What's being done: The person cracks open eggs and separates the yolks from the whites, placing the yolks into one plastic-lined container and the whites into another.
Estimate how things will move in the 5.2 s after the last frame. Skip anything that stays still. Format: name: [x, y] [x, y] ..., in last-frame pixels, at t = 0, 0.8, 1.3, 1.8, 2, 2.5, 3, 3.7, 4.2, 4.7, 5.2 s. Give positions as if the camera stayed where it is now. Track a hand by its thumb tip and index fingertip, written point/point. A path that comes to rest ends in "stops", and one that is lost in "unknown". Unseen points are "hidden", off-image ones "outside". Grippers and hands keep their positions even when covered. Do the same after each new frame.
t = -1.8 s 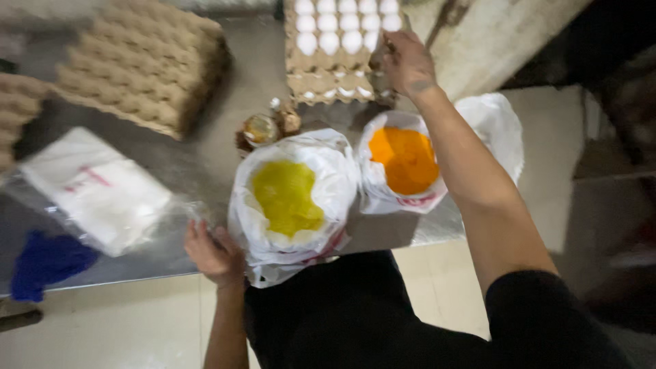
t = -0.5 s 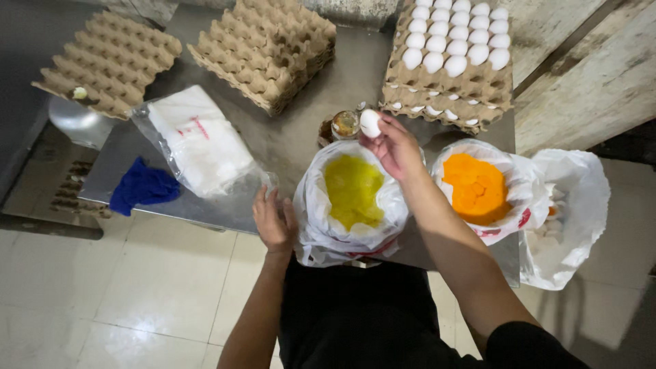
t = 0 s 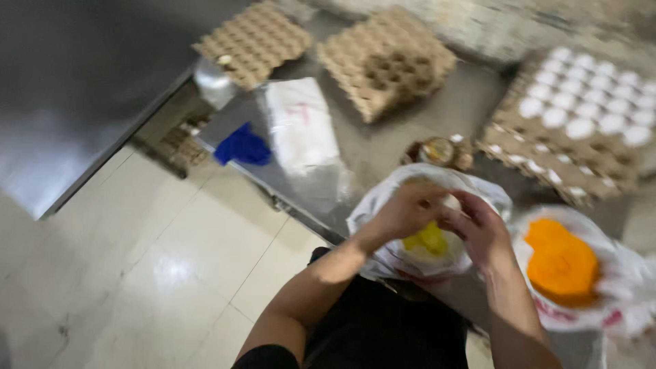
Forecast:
white egg: [449, 206] [466, 201] [471, 195] [469, 196] [469, 194] [480, 190] [485, 176] [597, 240] outside hidden hidden
white egg: [579, 128] [579, 128] [579, 128] [579, 128] [579, 128] [579, 128] [579, 128] [579, 128] [579, 128] [584, 119] [470, 145]
left hand: [448, 206]/[449, 190] [465, 200]/[455, 201] [443, 170]/[448, 169] [454, 200]/[457, 189] [453, 196]/[458, 188] [452, 189]/[446, 172] [470, 222]/[465, 172] [426, 185]/[417, 167] [370, 190]/[368, 179] [374, 192]/[371, 181] [376, 190]/[371, 179]
right hand: [452, 214]/[452, 196] [463, 210]/[473, 194] [473, 210]/[485, 191] [475, 211]/[486, 187] [484, 208]/[490, 188] [480, 208]/[499, 188] [484, 191]/[503, 175] [594, 252]/[620, 245] outside [583, 124]/[603, 100] [464, 151]/[478, 137]

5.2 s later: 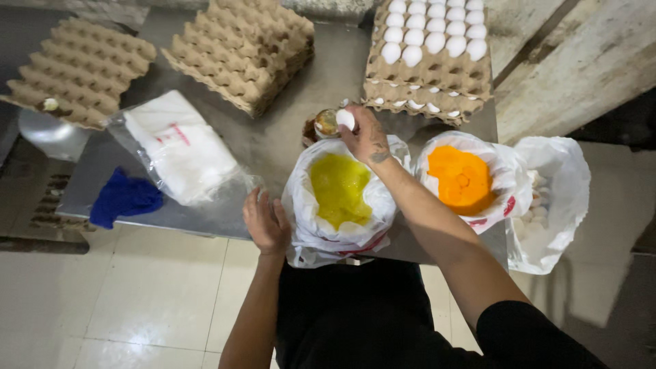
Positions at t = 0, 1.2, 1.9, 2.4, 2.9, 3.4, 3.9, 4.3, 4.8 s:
white egg: [345, 120] [362, 166] [361, 160] [352, 164] [358, 163] [373, 151] [472, 170] [466, 161] [506, 129]
left hand: [277, 201]/[266, 192] [363, 171]/[357, 158] [339, 153]/[335, 139] [344, 168]/[345, 161] [353, 163]/[347, 156] [361, 187]/[339, 153] [356, 162]/[346, 152] [448, 169]/[432, 138] [268, 206]/[264, 195]
right hand: [342, 128]/[348, 111] [363, 176]/[361, 156] [374, 173]/[373, 151] [364, 176]/[362, 150] [367, 176]/[370, 151] [381, 164]/[383, 143] [467, 179]/[474, 160] [466, 179]/[475, 163] [492, 133]/[508, 118]

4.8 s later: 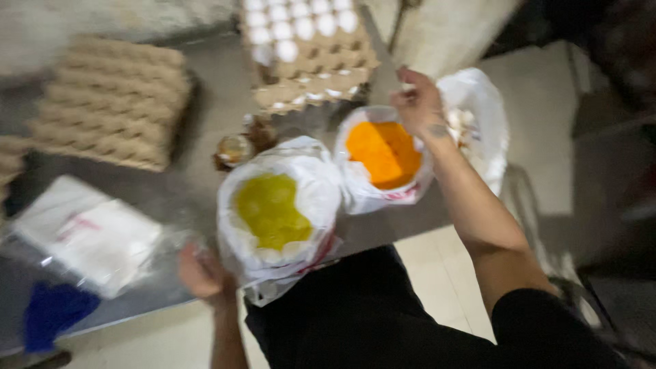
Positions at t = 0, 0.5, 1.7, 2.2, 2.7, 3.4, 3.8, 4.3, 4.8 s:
white egg: [286, 50] [274, 46] [262, 174] [271, 184] [271, 181] [272, 174] [272, 171] [259, 187] [257, 182]
left hand: [205, 253]/[195, 245] [205, 254]/[188, 250] [260, 187]/[247, 166] [267, 190]/[261, 179] [272, 187]/[263, 180] [236, 182]/[238, 173] [261, 197]/[245, 182] [254, 191]/[252, 178] [248, 187]/[243, 172]
right hand: [394, 95]/[404, 75] [275, 56]/[273, 30] [279, 162]/[264, 163] [279, 192]/[273, 174] [288, 187]/[277, 170] [286, 185]/[279, 161] [285, 181]/[279, 157] [292, 175]/[284, 158] [280, 212]/[286, 161]

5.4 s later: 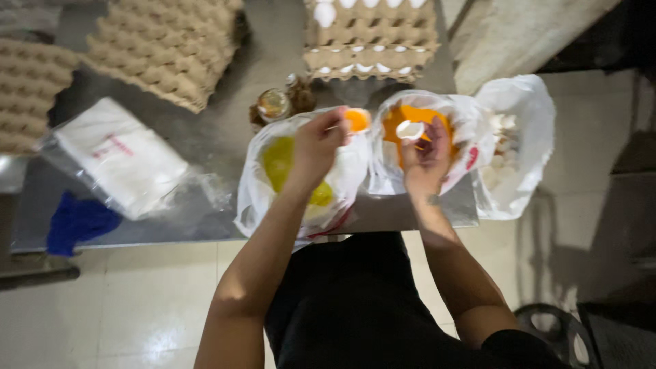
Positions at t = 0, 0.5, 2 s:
white egg: [355, 121] [437, 130] hidden
white egg: [324, 14] [324, 14] [299, 81]
left hand: [344, 122]/[348, 112] [428, 132]/[427, 122] [228, 192]/[215, 184]
right hand: [405, 140]/[435, 116] [431, 146]/[448, 127] [292, 88]/[294, 64]

